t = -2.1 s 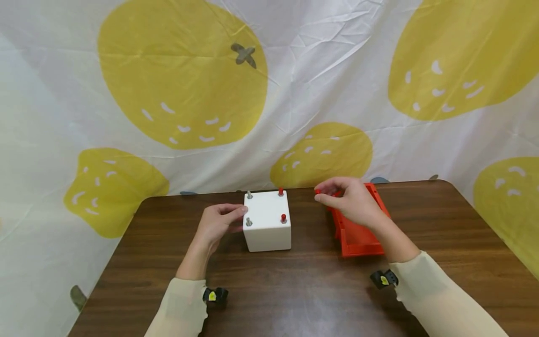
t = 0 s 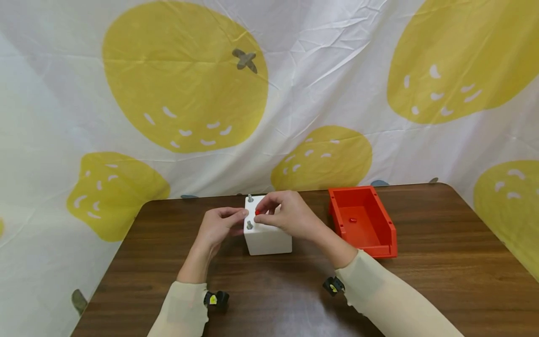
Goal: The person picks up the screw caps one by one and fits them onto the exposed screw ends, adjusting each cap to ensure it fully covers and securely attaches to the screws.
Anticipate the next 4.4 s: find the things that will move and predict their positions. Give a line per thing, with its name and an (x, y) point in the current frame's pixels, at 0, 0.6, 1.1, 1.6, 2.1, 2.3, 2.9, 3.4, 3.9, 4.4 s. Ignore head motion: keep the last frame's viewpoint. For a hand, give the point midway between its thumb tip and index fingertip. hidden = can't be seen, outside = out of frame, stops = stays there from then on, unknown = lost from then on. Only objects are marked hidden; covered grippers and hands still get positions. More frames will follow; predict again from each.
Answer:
small red screw cap: (258, 213) (250, 216) (249, 217) (249, 219) (249, 221) stops
right hand: (260, 214) (253, 217) (251, 219) (252, 221) (253, 222) (253, 222) (254, 222) (254, 223) (256, 221) (260, 218)

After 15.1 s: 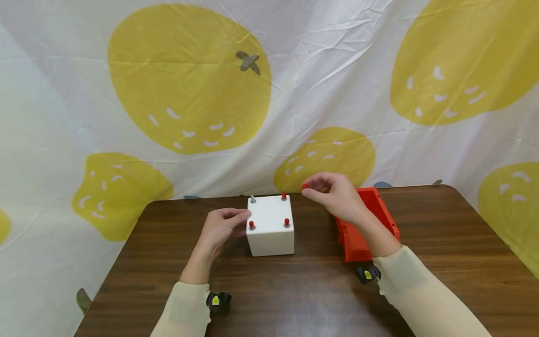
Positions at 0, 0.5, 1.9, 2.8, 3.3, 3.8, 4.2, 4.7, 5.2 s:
small red screw cap: (305, 186) (293, 183) (262, 183) (253, 190) (253, 192) stops
right hand: (304, 189) (293, 187) (264, 186) (256, 192) (256, 194) (255, 194) stops

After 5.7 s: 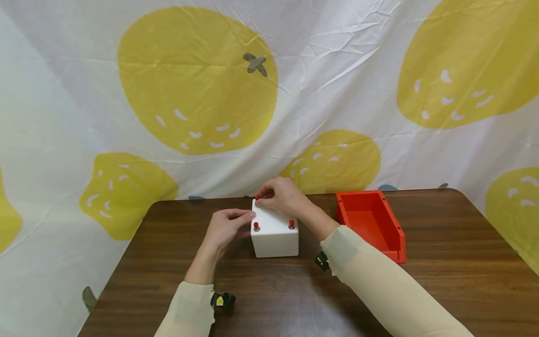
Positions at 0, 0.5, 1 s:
right hand: (260, 199) (266, 197) (280, 193)

